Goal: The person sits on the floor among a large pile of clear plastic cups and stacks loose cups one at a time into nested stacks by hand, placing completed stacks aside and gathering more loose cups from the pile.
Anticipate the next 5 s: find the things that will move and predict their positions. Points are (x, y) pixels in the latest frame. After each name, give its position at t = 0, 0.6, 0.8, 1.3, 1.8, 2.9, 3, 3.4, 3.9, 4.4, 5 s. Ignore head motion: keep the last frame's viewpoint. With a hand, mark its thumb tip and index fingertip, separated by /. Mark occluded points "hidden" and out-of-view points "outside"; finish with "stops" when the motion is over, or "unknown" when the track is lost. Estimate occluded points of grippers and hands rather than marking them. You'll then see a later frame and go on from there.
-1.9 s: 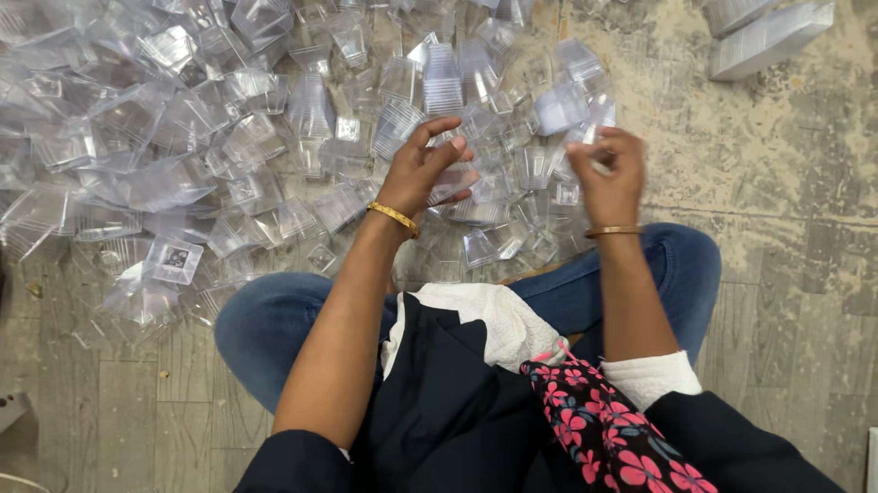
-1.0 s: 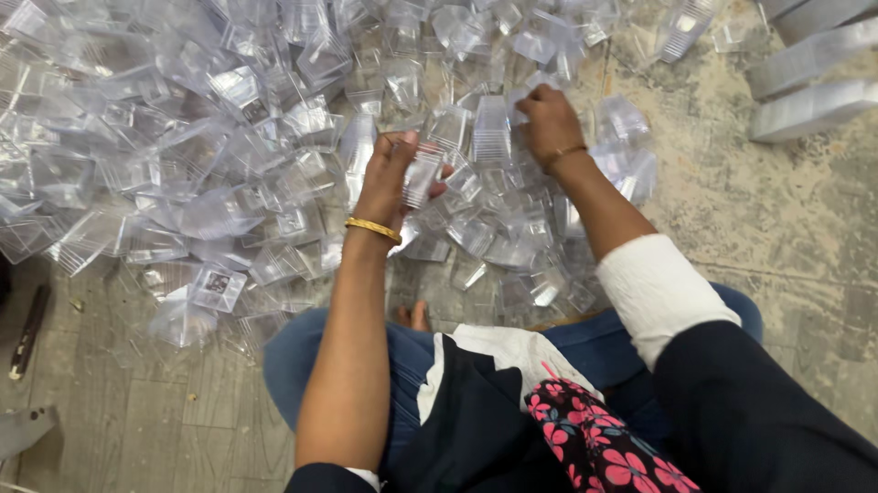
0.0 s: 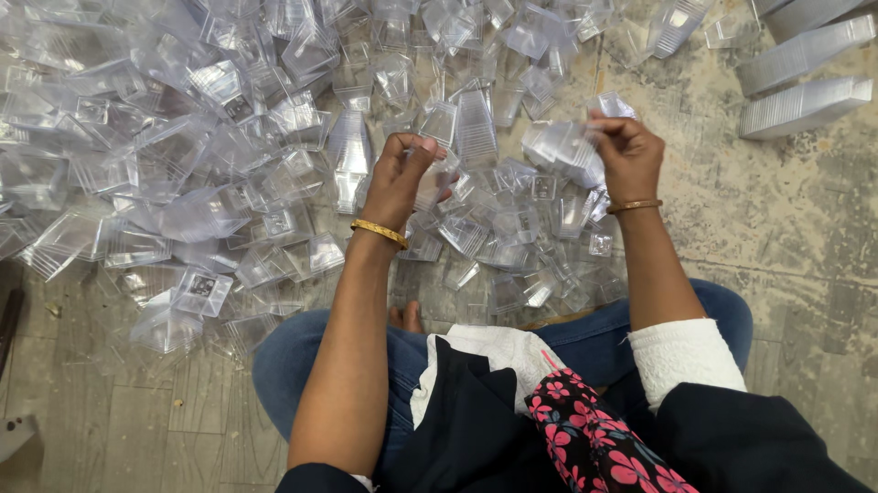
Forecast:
stack of clear plastic cups: (434, 178) (424, 171) (422, 170) (437, 202) (463, 228) (456, 209) (454, 198) (453, 193) (460, 197) (479, 236) (417, 172)
ribbed stack of clear cups: (475, 127) (470, 118) (490, 131) (534, 159) (511, 213) hidden hidden hidden hidden hidden hidden
left hand: (427, 147)/(426, 153) (408, 133)/(422, 130) (402, 134)/(415, 131) (450, 161)/(434, 159) (496, 214)/(506, 175) (477, 192)/(473, 156) (468, 173)/(461, 137) (466, 170)/(459, 138) (471, 177)/(469, 145) (506, 214)/(515, 175) (391, 121)/(404, 120)
right hand: (593, 133)/(594, 126) (482, 155)/(473, 136) (509, 120)/(506, 113) (550, 145)/(544, 143) (513, 201)/(510, 201) (547, 237)/(546, 239) (513, 311)/(509, 313) (529, 218)/(529, 216) (518, 288)/(515, 281) (526, 204)/(521, 186) (478, 241)/(466, 227)

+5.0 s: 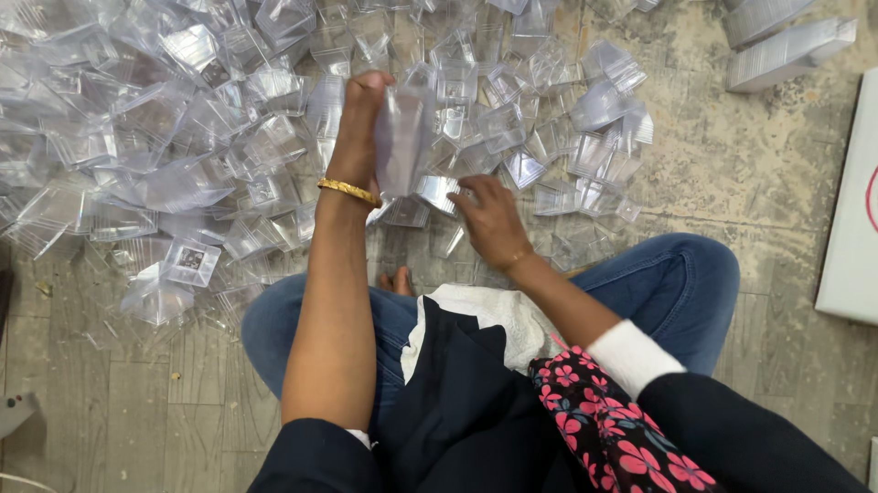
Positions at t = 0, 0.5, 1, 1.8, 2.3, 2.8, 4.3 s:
stack of clear plastic cups: (402, 140) (412, 163) (443, 185) (459, 188) (439, 175) (673, 146) (782, 47)
small stack of clear cups: (439, 193) (521, 220) (480, 142) hidden hidden hidden hidden
left hand: (373, 86)/(387, 86) (410, 105)/(405, 108) (449, 135)/(458, 130) (450, 124)/(477, 127) (428, 117)/(460, 110) (436, 129)/(447, 128) (442, 261)/(446, 229)
right hand: (469, 211)/(456, 197) (540, 202)/(543, 198) (477, 156)/(479, 157) (536, 165)/(530, 154) (463, 225)/(505, 131) (637, 163)/(686, 140) (547, 226)/(542, 206)

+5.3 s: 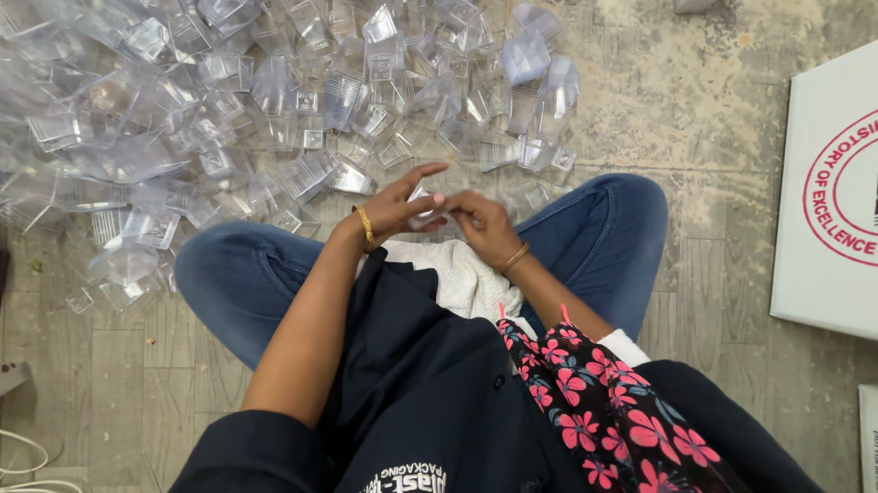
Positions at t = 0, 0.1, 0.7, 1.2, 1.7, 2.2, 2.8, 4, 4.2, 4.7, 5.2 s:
stack of clear plastic cups: (424, 203) (423, 200) (415, 199) (421, 194) (451, 224) (430, 196) (425, 195) (440, 204) (433, 199) (443, 217) (433, 209)
short stack of clear cups: (521, 110) (521, 110) (521, 110) (521, 110) (521, 110) (521, 110) (521, 110) (521, 110) (544, 129) (449, 180) hidden
left hand: (435, 197)/(438, 174) (433, 186)/(439, 174) (421, 160)/(424, 164) (423, 156)/(423, 159) (455, 187)/(460, 178) (431, 159)/(436, 164) (422, 157)/(426, 165) (431, 168)/(451, 166) (423, 162)/(438, 166) (445, 186)/(448, 166) (424, 164)/(437, 167)
right hand: (460, 209)/(448, 200) (471, 201)/(457, 188) (561, 153)/(555, 148) (537, 174)/(549, 148) (477, 196)/(475, 185) (535, 182)/(539, 161) (495, 150)/(509, 142) (486, 194)/(476, 185) (532, 152)/(531, 130) (481, 187)/(476, 182) (569, 108)/(568, 92)

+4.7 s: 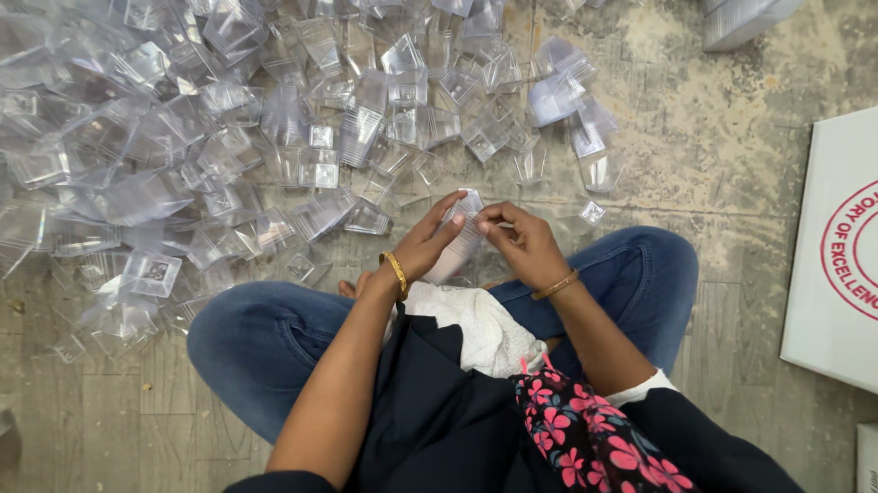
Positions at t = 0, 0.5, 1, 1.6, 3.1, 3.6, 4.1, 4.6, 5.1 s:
stack of clear plastic cups: (454, 246) (445, 240) (447, 243) (446, 240) (436, 191) (416, 214) (433, 221) (434, 227) (612, 116)
short stack of clear cups: (590, 129) (574, 138) (567, 157) hidden hidden hidden hidden hidden hidden
left hand: (458, 216)/(460, 192) (437, 194)/(449, 194) (446, 198)/(453, 198) (443, 197)/(454, 182) (390, 174)/(391, 134) (360, 169)/(404, 144) (405, 176)/(415, 150) (391, 173)/(431, 155) (376, 173)/(405, 155)
right hand: (495, 217)/(490, 212) (585, 134)/(585, 118) (597, 142)/(591, 136) (582, 183)/(589, 167) (442, 256)/(463, 206) (431, 276)/(452, 204) (433, 289)/(472, 182) (435, 289)/(462, 189) (658, 110)/(631, 103)

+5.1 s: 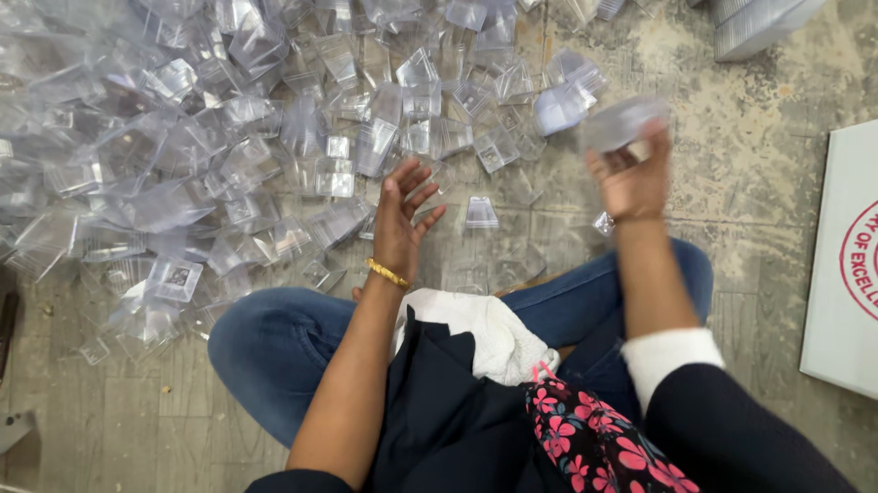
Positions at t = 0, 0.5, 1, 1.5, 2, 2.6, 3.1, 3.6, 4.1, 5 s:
stack of clear plastic cups: (624, 126) (748, 8) (730, 14) stops
stack of clear plastic cups: (450, 137) (450, 137) (446, 157) (449, 159) (450, 175) (427, 161) (398, 143) (397, 144) (426, 158) (480, 191)
left hand: (390, 182)/(418, 164) (412, 150)/(409, 131) (435, 173)/(424, 138) (455, 184)/(450, 150) (468, 173)/(463, 169) (420, 123)/(426, 134) (387, 101)/(393, 113) (392, 93)/(399, 108) (436, 119)/(430, 129) (482, 151)/(506, 159)
right hand: (670, 119)/(643, 112) (746, 6)/(721, 16) (497, 187)/(497, 169) (507, 186)/(503, 179) (532, 200)/(539, 196) (497, 229)/(490, 216) (472, 214)/(455, 196) (446, 214)/(433, 203) (548, 200)/(543, 191) (549, 132)/(594, 93)

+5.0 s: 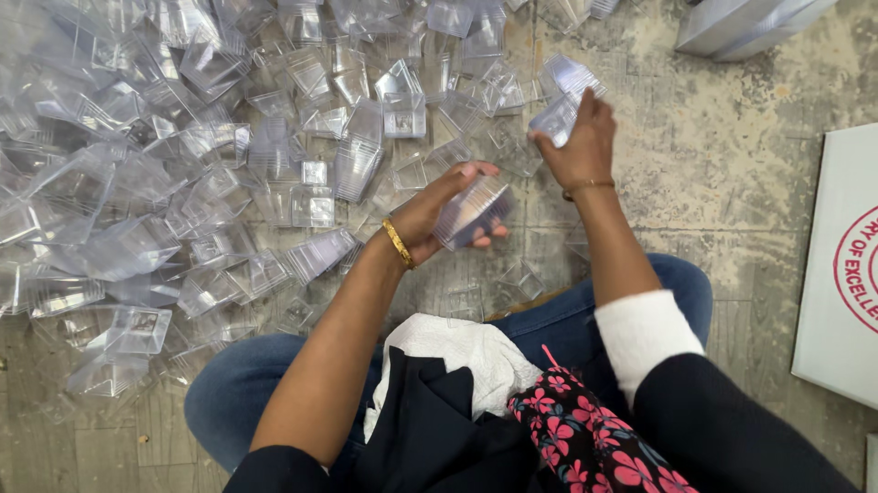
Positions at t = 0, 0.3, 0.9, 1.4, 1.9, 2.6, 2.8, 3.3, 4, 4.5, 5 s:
stack of clear plastic cups: (471, 211) (463, 199) (465, 206) (472, 218) (486, 207) (455, 207) (459, 219) (411, 195) (455, 209) (453, 212) (449, 190)
short bluish stack of clear cups: (557, 120) (548, 172) (562, 181) (555, 184) hidden hidden hidden hidden hidden hidden hidden
short stack of clear cups: (572, 79) (572, 79) (572, 79) (572, 79) (569, 89) (561, 158) (568, 169) hidden hidden hidden hidden
left hand: (471, 167)/(496, 170) (463, 162)/(476, 162) (469, 173)/(477, 175) (489, 198)/(491, 174) (484, 188)/(501, 158) (455, 161)/(446, 156) (475, 182)/(464, 171) (408, 135)/(428, 134) (454, 164)/(455, 151) (449, 157)/(465, 136) (453, 168)/(433, 116)
right hand: (538, 134)/(584, 93) (540, 189)/(569, 154) (569, 185)/(569, 175) (560, 192)/(552, 181) (568, 139)/(561, 124) (596, 140)/(593, 135) (583, 154)/(576, 149) (521, 186)/(515, 169) (507, 175)/(506, 150) (510, 157)/(490, 152) (450, 239)/(485, 183)

